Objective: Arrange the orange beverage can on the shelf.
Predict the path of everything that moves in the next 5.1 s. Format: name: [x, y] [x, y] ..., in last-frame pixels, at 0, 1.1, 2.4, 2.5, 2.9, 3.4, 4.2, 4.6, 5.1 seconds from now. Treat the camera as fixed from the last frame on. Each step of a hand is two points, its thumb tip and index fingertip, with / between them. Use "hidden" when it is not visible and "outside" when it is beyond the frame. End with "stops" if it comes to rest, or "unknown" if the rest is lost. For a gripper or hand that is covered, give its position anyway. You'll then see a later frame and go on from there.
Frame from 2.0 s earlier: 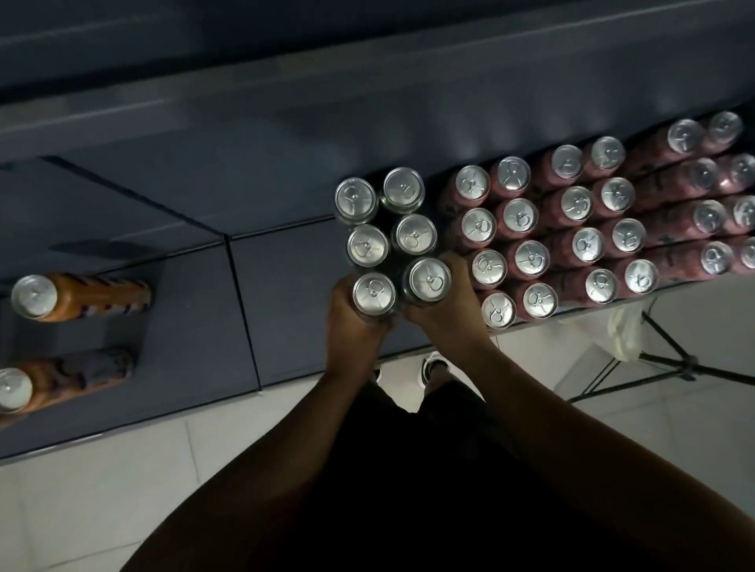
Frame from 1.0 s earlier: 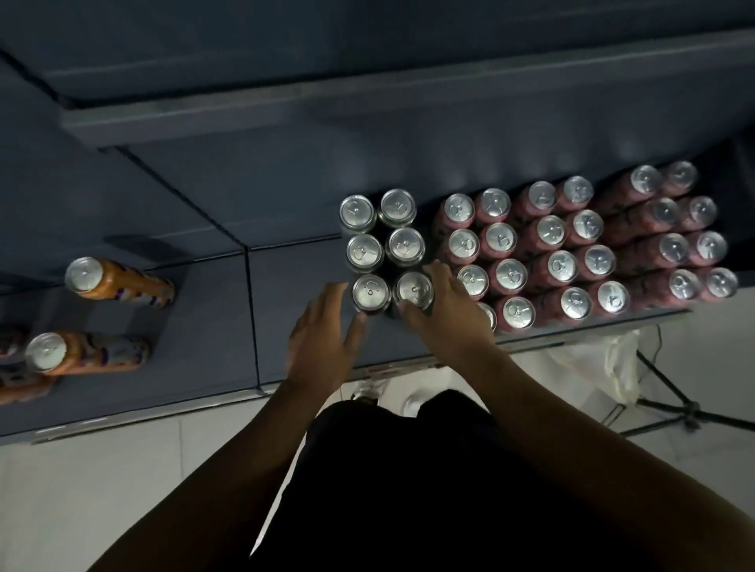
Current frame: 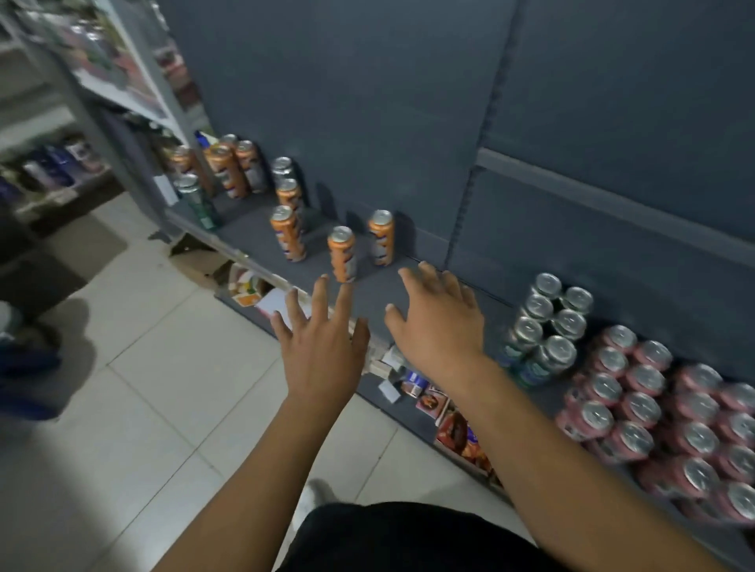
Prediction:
green beer can: [198, 202] [198, 202] [198, 202] [198, 202] [205, 204] [203, 176] [210, 119] [223, 136] [281, 219]
green beer can: [284, 173] [284, 173] [284, 173] [284, 173] [292, 174] [252, 163] [227, 122] [249, 160] [299, 277]
left hand: [360, 323]/[342, 291] [103, 203]/[84, 187] [192, 197]/[197, 183] [195, 202]/[201, 190] [205, 214]/[210, 198] [203, 178]/[206, 171] [207, 103]/[229, 121] [224, 107]/[256, 149] [290, 207]/[300, 239]
right hand: [390, 303]/[405, 264] [139, 198]/[156, 174] [241, 166]/[274, 168] [253, 170]/[277, 177] [274, 175]/[302, 182] [247, 156]/[269, 164] [231, 108]/[243, 119] [254, 139]/[273, 154] [315, 250]/[338, 268]

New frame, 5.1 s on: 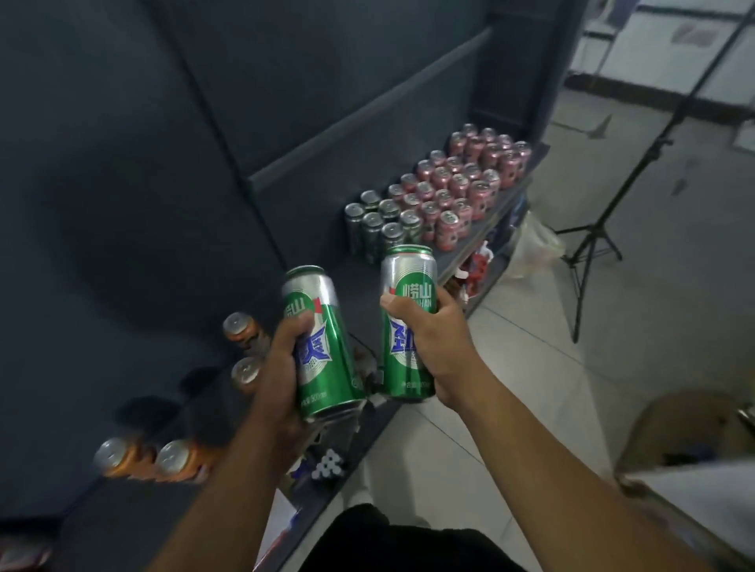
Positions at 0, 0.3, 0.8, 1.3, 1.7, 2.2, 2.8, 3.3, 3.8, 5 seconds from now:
green beer can: [322, 344] [370, 291] [395, 215] [409, 202] [416, 221] [409, 250] [408, 265] [408, 259] stops
green beer can: [408, 323] [441, 279] [448, 201] [446, 166] [451, 175] [432, 213] [426, 235] stops
left hand: [320, 322]/[346, 331] [373, 269]/[389, 280] [408, 191]/[407, 193] [423, 185]/[409, 177] [435, 203]/[402, 199] [436, 241]/[405, 229] [431, 250]/[397, 249] [432, 243]/[404, 242] [417, 246]/[393, 235] [303, 426]/[263, 442]
right hand: [382, 301]/[392, 293] [418, 257]/[432, 253] [430, 185]/[443, 181] [430, 156]/[435, 156] [435, 171]/[439, 162] [430, 227]/[424, 209] [427, 251]/[421, 230] [430, 245]/[420, 226] [419, 219]/[405, 203] [307, 371]/[289, 352]

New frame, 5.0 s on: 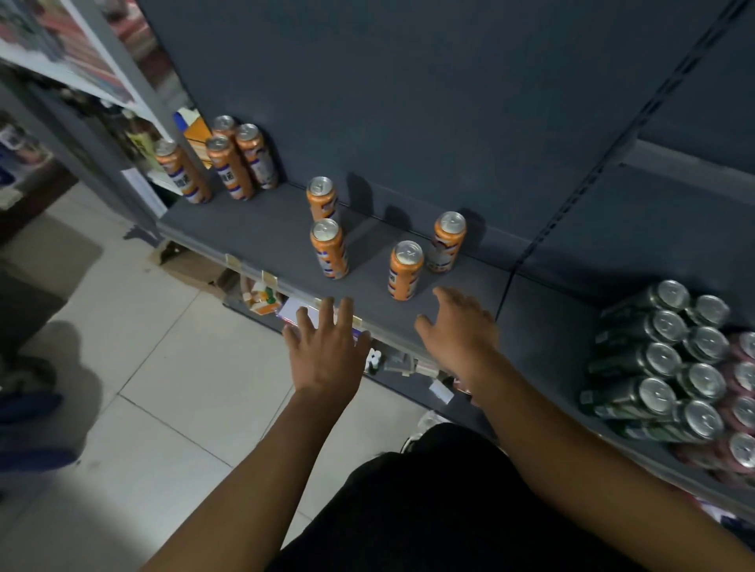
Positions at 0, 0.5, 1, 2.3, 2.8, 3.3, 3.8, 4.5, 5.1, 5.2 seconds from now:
orange soda can: [329, 249] [329, 249] [329, 254] [415, 232] [465, 239] [528, 256] [557, 265] [551, 263] stops
orange soda can: [405, 270] [405, 270] [408, 269] [468, 255] [521, 270] [597, 284] [626, 279] [595, 274] stops
left hand: [367, 330]/[346, 298] [344, 281]/[317, 257] [324, 267]/[322, 235] [423, 200]/[432, 220] [493, 230]/[490, 216] [559, 262]/[546, 227] [577, 288]/[572, 250] [572, 284]/[558, 256] [540, 275]/[529, 239] [528, 271]/[518, 238]
right hand: [421, 314]/[437, 289] [412, 283]/[437, 260] [388, 278]/[424, 278] [495, 222]/[465, 244] [537, 239]/[552, 258] [605, 255]/[600, 269] [606, 277]/[628, 273] [569, 280]/[601, 272] [574, 284]/[619, 265] [563, 283]/[602, 259]

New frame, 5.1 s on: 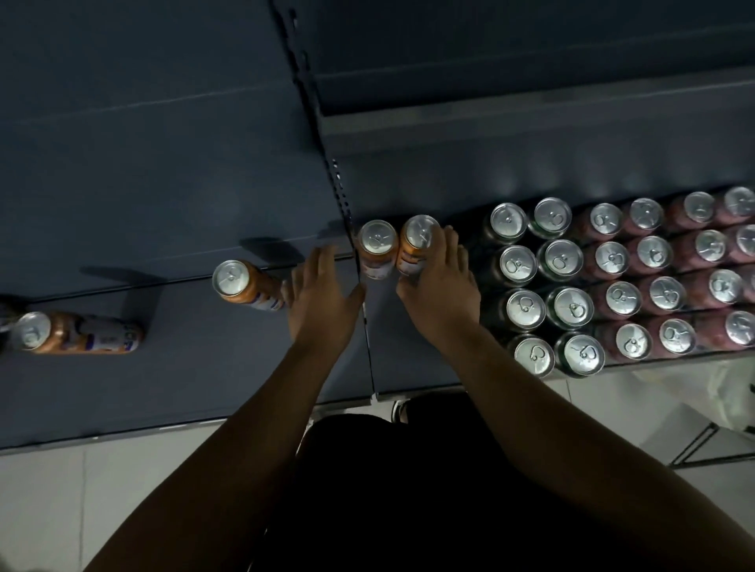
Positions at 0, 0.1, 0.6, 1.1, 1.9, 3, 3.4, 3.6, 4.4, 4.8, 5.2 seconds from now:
orange soda can: [78, 334] [78, 334] [78, 334] [78, 334] [95, 324] [321, 313] [368, 285] [367, 289] [379, 286] [379, 286] [375, 294]
orange soda can: [249, 285] [249, 285] [249, 285] [249, 285] [269, 306] [405, 309] [434, 285] [435, 281] [420, 283] [420, 277] [437, 262]
left hand: [362, 285]/[330, 246] [344, 295]/[313, 259] [182, 354]/[147, 321] [97, 363]/[46, 364] [123, 333]/[102, 319] [345, 312]/[327, 279] [392, 316]/[372, 276] [395, 315]/[363, 280] [400, 309]/[372, 271] [400, 308]/[361, 266] [275, 330]/[243, 288]
right hand: [401, 279]/[436, 226] [386, 289]/[414, 234] [244, 324]/[273, 280] [227, 311]/[268, 281] [230, 299]/[268, 283] [379, 286]/[390, 285] [415, 289]/[443, 264] [416, 300]/[447, 260] [410, 303]/[426, 270] [407, 298]/[430, 255] [334, 285]/[341, 241]

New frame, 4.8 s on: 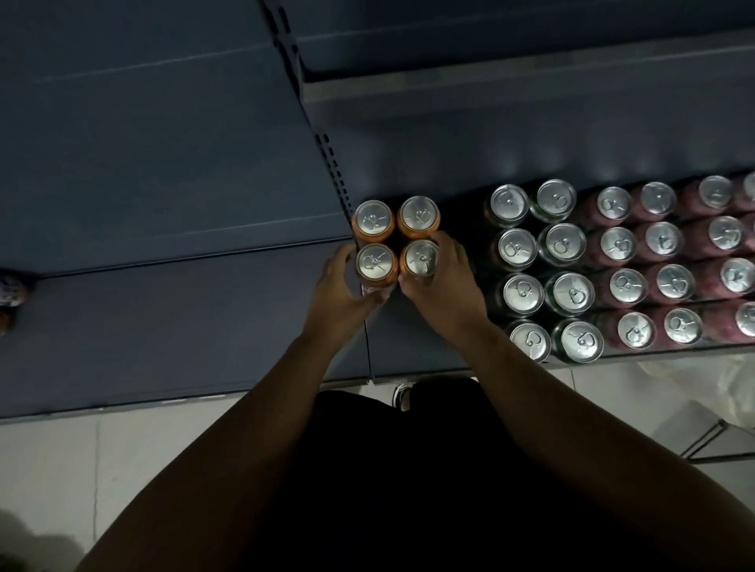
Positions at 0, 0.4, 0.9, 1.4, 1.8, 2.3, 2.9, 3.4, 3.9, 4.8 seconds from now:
left hand: [394, 289]/[357, 246] [263, 305]/[233, 262] outside outside outside outside outside outside outside outside
right hand: [401, 279]/[426, 235] [322, 261]/[332, 217] outside outside outside outside outside outside outside outside

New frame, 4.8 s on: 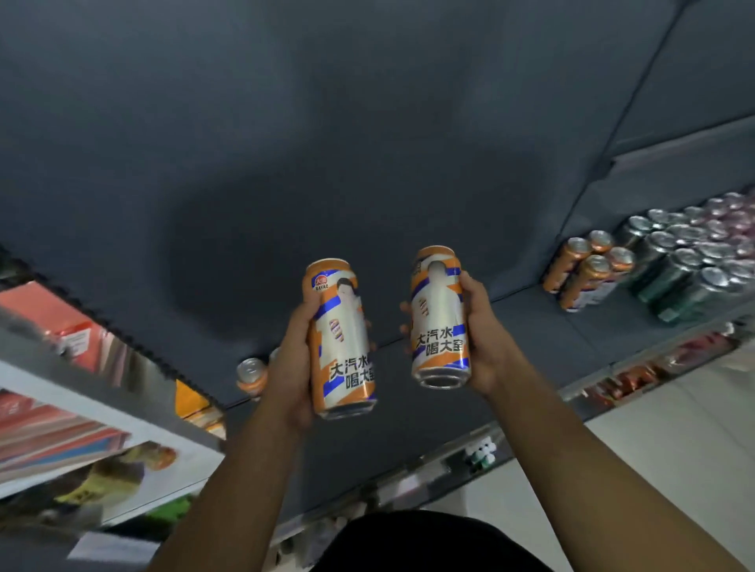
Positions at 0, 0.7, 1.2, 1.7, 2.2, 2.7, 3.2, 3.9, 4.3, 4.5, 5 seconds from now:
orange soda can: [339, 339] [703, 361] [753, 312] [695, 259] [657, 252] [632, 278] [612, 289] [612, 289] [618, 286] [618, 284] [636, 275]
orange soda can: [439, 317] outside outside [752, 266] [692, 252] [648, 274] [625, 290] [627, 287] [628, 286] [630, 284] hidden
left hand: [323, 299]/[357, 311] [695, 314]/[736, 358] outside [721, 245]/[698, 252] [672, 261]/[647, 235] [649, 293]/[625, 270] [634, 295]/[594, 285] [630, 302]/[596, 283] [633, 299]/[605, 279] [640, 296]/[603, 278] [628, 282]/[592, 270]
right hand: [451, 272]/[406, 298] outside/[744, 342] outside outside/[740, 249] [683, 239]/[685, 232] [650, 279]/[640, 268] [632, 301]/[625, 276] [632, 300]/[627, 276] [633, 298]/[631, 278] [633, 297]/[629, 273] [641, 266]/[628, 244]

